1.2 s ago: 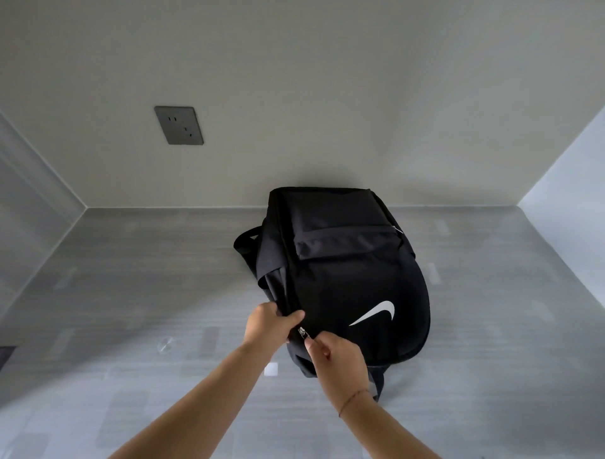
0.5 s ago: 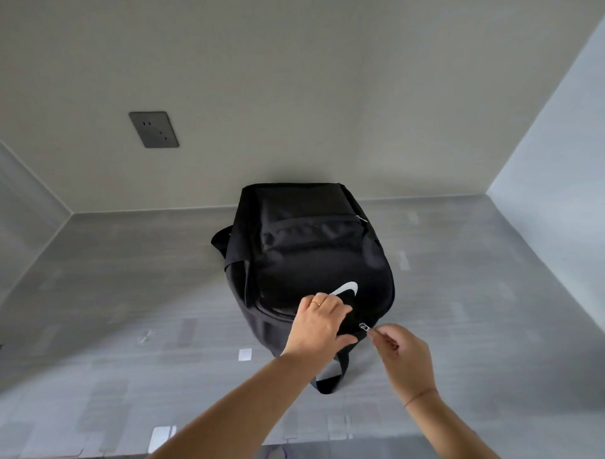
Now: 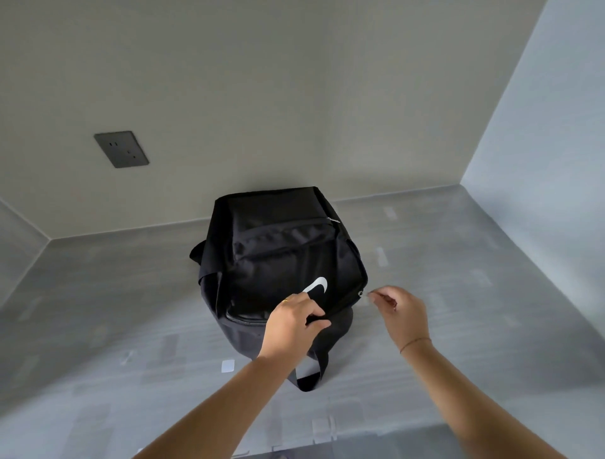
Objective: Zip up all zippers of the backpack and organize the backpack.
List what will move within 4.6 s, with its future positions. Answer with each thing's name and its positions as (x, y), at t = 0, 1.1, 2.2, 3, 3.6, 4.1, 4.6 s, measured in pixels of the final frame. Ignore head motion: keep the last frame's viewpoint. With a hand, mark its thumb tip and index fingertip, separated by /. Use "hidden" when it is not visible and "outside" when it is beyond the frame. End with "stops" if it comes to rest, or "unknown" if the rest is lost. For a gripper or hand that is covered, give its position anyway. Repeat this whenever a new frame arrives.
black Nike backpack: (282, 274) (285, 270) (285, 272) (280, 273) (283, 273) (264, 233) (241, 183)
left hand: (328, 314)/(321, 309) (362, 290)/(359, 289) (248, 282)/(222, 275) (226, 295)/(224, 308) (270, 323)/(266, 335) (234, 252)/(237, 263) (221, 158)/(211, 162)
right hand: (371, 294)/(371, 299) (367, 258)/(370, 262) (341, 263)/(346, 269) (337, 285)/(340, 290) (326, 308)/(329, 306) (314, 242)/(318, 241) (269, 193)/(283, 149)

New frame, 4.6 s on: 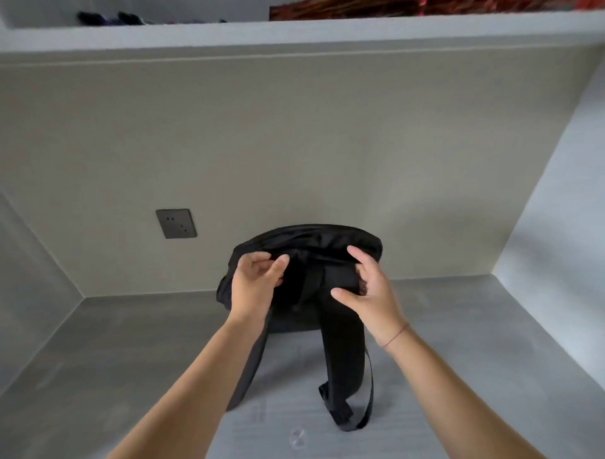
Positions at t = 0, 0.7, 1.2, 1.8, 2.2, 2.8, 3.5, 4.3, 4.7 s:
black Nike backpack: (302, 279) (295, 255) (296, 249) (294, 276) (297, 279) (301, 285) (294, 291) (257, 292) (261, 295)
left hand: (288, 255)/(274, 256) (280, 258)/(236, 219) (271, 243)/(248, 236) (270, 238)/(254, 226) (301, 304)/(270, 265) (323, 308)/(279, 268) (272, 292)/(275, 288) (241, 326)/(200, 285) (248, 322)/(202, 285)
right hand: (330, 292)/(343, 249) (334, 271)/(368, 226) (323, 251)/(342, 232) (294, 289)/(315, 280) (324, 282)/(336, 297) (320, 293)/(326, 289) (303, 299)/(322, 316) (216, 284)/(221, 284) (306, 263)/(337, 237)

